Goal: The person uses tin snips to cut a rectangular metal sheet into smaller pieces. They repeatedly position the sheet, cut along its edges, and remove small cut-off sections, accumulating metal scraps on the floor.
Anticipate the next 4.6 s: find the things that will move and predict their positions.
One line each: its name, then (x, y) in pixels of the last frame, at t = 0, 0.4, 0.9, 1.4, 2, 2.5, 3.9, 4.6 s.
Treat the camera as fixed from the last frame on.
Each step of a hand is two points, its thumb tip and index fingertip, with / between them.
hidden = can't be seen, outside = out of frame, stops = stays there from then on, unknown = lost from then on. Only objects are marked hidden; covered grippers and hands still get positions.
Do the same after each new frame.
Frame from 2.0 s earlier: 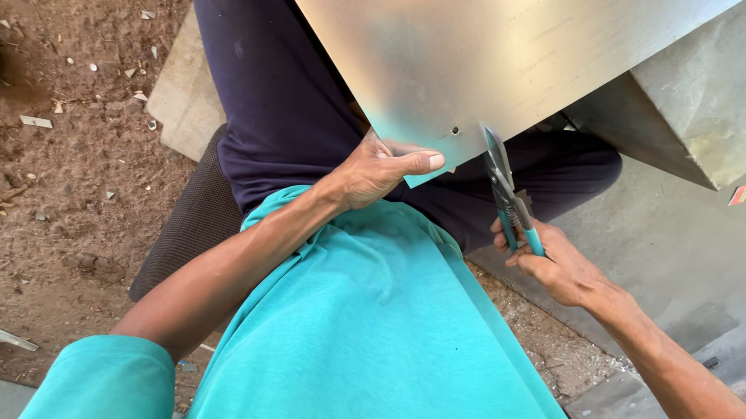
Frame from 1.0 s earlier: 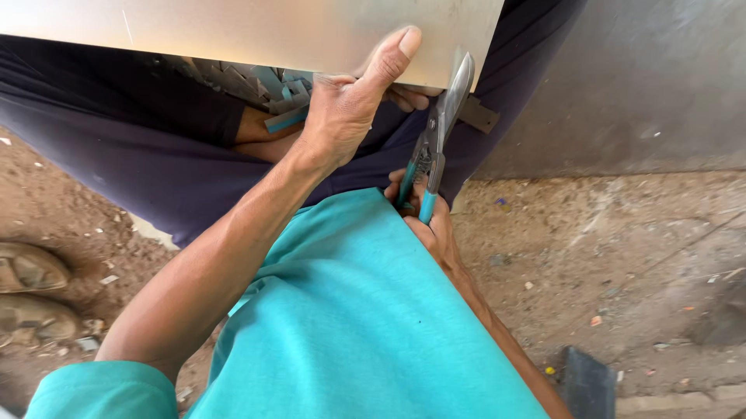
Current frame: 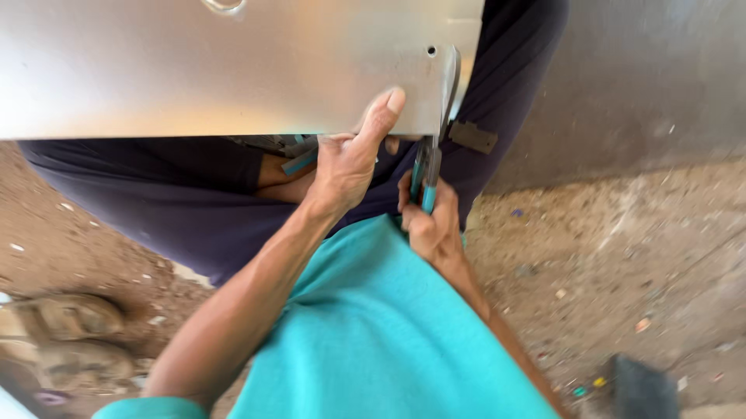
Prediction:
large shiny metal sheet: (245, 58) (234, 1) outside outside outside outside (162, 177) (212, 128)
tin snips with teal handles: (436, 140) (451, 123) (475, 181) (474, 157) (469, 139) (464, 115) (390, 149) (432, 166)
left hand: (395, 98)/(404, 97) (415, 98)/(424, 107) (522, 111)/(562, 74) (466, 158)/(470, 153) (456, 46)/(454, 38) (483, 45)/(478, 34) (290, 185)/(273, 146) (287, 176)/(284, 153)
right hand: (414, 208)/(404, 196) (429, 177)/(431, 182) (472, 233)/(471, 226) (469, 227)/(466, 219) (433, 213)/(418, 181) (415, 187)/(405, 174) (444, 186)/(448, 183) (478, 208)/(462, 197)

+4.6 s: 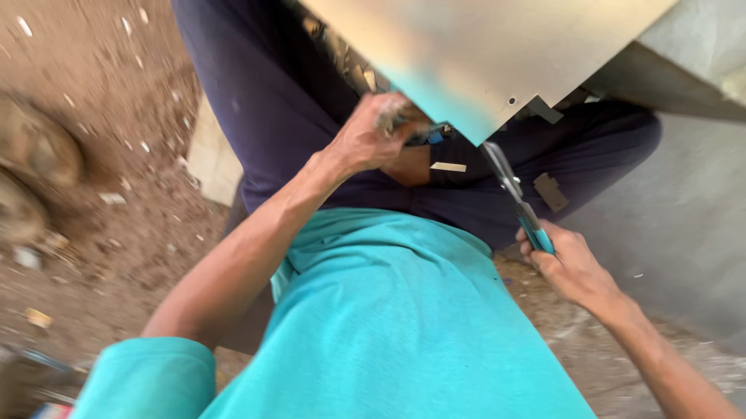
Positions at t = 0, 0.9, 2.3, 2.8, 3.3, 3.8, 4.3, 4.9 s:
large shiny metal sheet: (490, 47) (576, 46) (511, 17) (512, 27) (504, 23) outside outside outside
tin snips with teal handles: (516, 198) (569, 202) (556, 177) (581, 200) (625, 261) (532, 163) (435, 96) (469, 101)
left hand: (424, 128)/(433, 109) (574, 116)/(563, 115) (593, 120)/(579, 121) (590, 108)/(581, 107) (427, 57)/(453, 60) (304, 31)/(308, 25) (343, 35)/(366, 37) (425, 37)/(436, 35)
right hand: (538, 249)/(523, 235) (497, 243)/(491, 227) (469, 225)/(470, 199) (552, 237)/(555, 244) (576, 275)/(574, 255) (493, 218)/(487, 208) (469, 169)/(453, 154) (446, 176)/(434, 158)

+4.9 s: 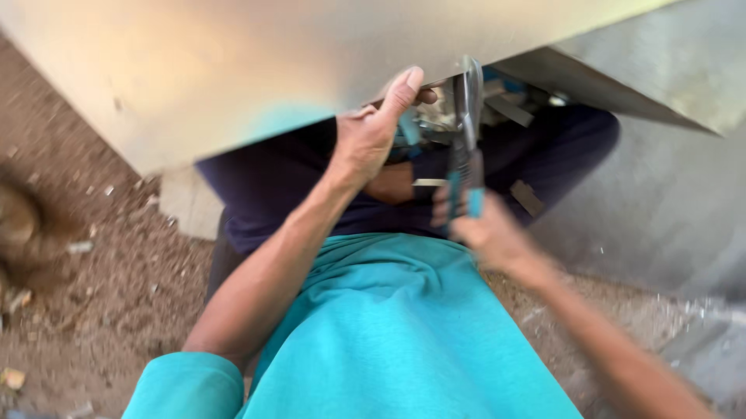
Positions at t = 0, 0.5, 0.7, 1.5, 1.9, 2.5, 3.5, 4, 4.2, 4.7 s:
large shiny metal sheet: (268, 52) (276, 51) (261, 48) (317, 55) (534, 59) (547, 40) (577, 17) outside outside (621, 31)
tin snips with teal handles: (466, 145) (525, 173) (546, 163) (620, 372) (620, 372) (620, 372) (620, 372) (620, 372) (620, 372) (498, 266)
small dark notched metal plate: (526, 198) (526, 198) (526, 202) (527, 220) (527, 224) (602, 192) (648, 175) (596, 202) (578, 210) (539, 230)
left hand: (415, 78)/(425, 69) (459, 95)/(461, 83) (454, 60)/(452, 49) (193, 156)/(187, 153) (489, 193)/(475, 204) (536, 181)/(520, 173) (554, 188)/(539, 183) (532, 198)/(517, 181) (549, 190)/(531, 174) (570, 196)/(561, 193)
right hand: (445, 215)/(430, 190) (447, 197)/(446, 199) (537, 191)/(547, 188) (579, 223)/(575, 213) (536, 231)/(558, 218) (633, 210)/(646, 206) (688, 209)/(698, 187) (708, 235)/(712, 202) (576, 248)/(589, 229) (477, 292)/(489, 279)

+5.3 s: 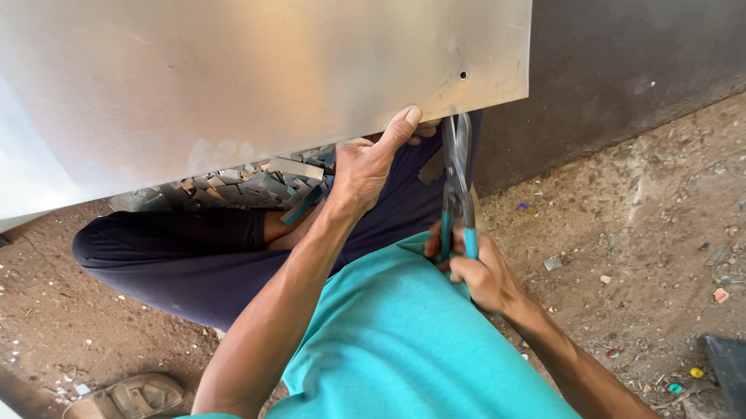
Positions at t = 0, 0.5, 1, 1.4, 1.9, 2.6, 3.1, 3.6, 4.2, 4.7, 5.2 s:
large shiny metal sheet: (245, 70) (254, 77) (197, 161) (175, 177) (182, 185) (190, 170) (184, 158) (120, 176) (88, 207) (166, 134) (191, 97)
tin snips with teal handles: (457, 189) (454, 162) (360, 264) (224, 323) (233, 297) (193, 304) (322, 260) (245, 278) (127, 292) (267, 189) (355, 135)
narrow shiny metal strip: hidden hidden hidden hidden (206, 261) (234, 254) hidden hidden hidden hidden hidden
left hand: (414, 118)/(420, 114) (421, 110)/(427, 104) (182, 248)/(186, 234) (225, 276)/(235, 266) (217, 273)/(227, 270) (247, 268)/(253, 272) (215, 259)/(200, 252) (174, 278)/(195, 264) (129, 296)/(131, 270) (204, 183)/(207, 171) (311, 86)/(328, 79)
right hand: (456, 262)/(431, 243) (449, 237)/(440, 235) (432, 265)/(439, 246) (357, 288)/(343, 270) (354, 262)/(352, 263) (332, 264)/(331, 255) (422, 249)/(426, 241) (385, 228)/(362, 218) (275, 207)/(275, 205) (372, 223)/(362, 218) (376, 225)/(357, 195)

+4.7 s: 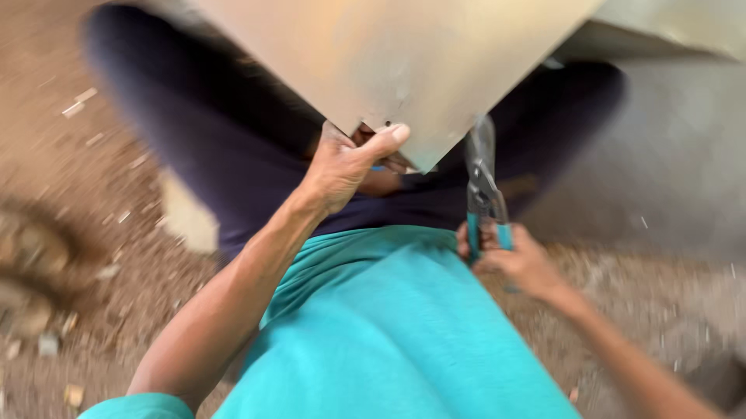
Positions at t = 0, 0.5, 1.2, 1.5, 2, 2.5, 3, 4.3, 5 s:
large shiny metal sheet: (402, 52) (476, 54) (458, 47) (417, 62) (343, 51) (335, 56) (343, 71) (344, 63) (346, 74)
tin snips with teal handles: (484, 189) (522, 190) (536, 181) (488, 197) (437, 172) (414, 132) (390, 162) (393, 159) (382, 169)
left hand: (401, 126)/(397, 112) (568, 133)/(565, 131) (558, 144)/(555, 137) (436, 143)/(434, 130) (308, 147)/(301, 127) (296, 134)/(309, 119) (320, 123)/(328, 116) (313, 127)/(320, 124) (294, 143)/(294, 132)
right hand: (480, 252)/(459, 236) (478, 254)/(468, 215) (481, 235)/(473, 224) (486, 234)/(489, 227) (477, 221)/(452, 203) (461, 181)/(443, 168) (407, 229)/(391, 209) (421, 228)/(403, 207) (419, 230)/(398, 213)

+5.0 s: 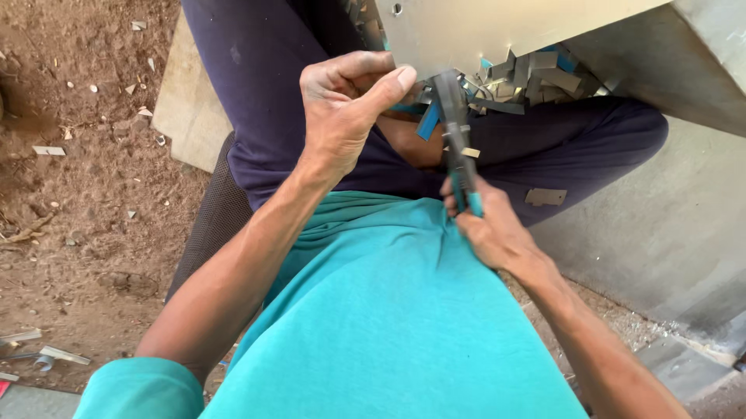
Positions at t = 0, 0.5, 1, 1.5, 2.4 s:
large shiny metal sheet: (501, 26) (513, 7) outside outside outside
tin snips with teal handles: (457, 145) (465, 165) (491, 267) hidden hidden
left hand: (405, 82)/(407, 69) (439, 94)/(432, 70) (439, 162)/(440, 116) (305, 42)/outside (440, 82)/(440, 83)
right hand: (469, 222)/(450, 197) (474, 227)/(467, 205) (503, 239)/(516, 201) (491, 145)/(482, 144) (553, 162)/(538, 146)

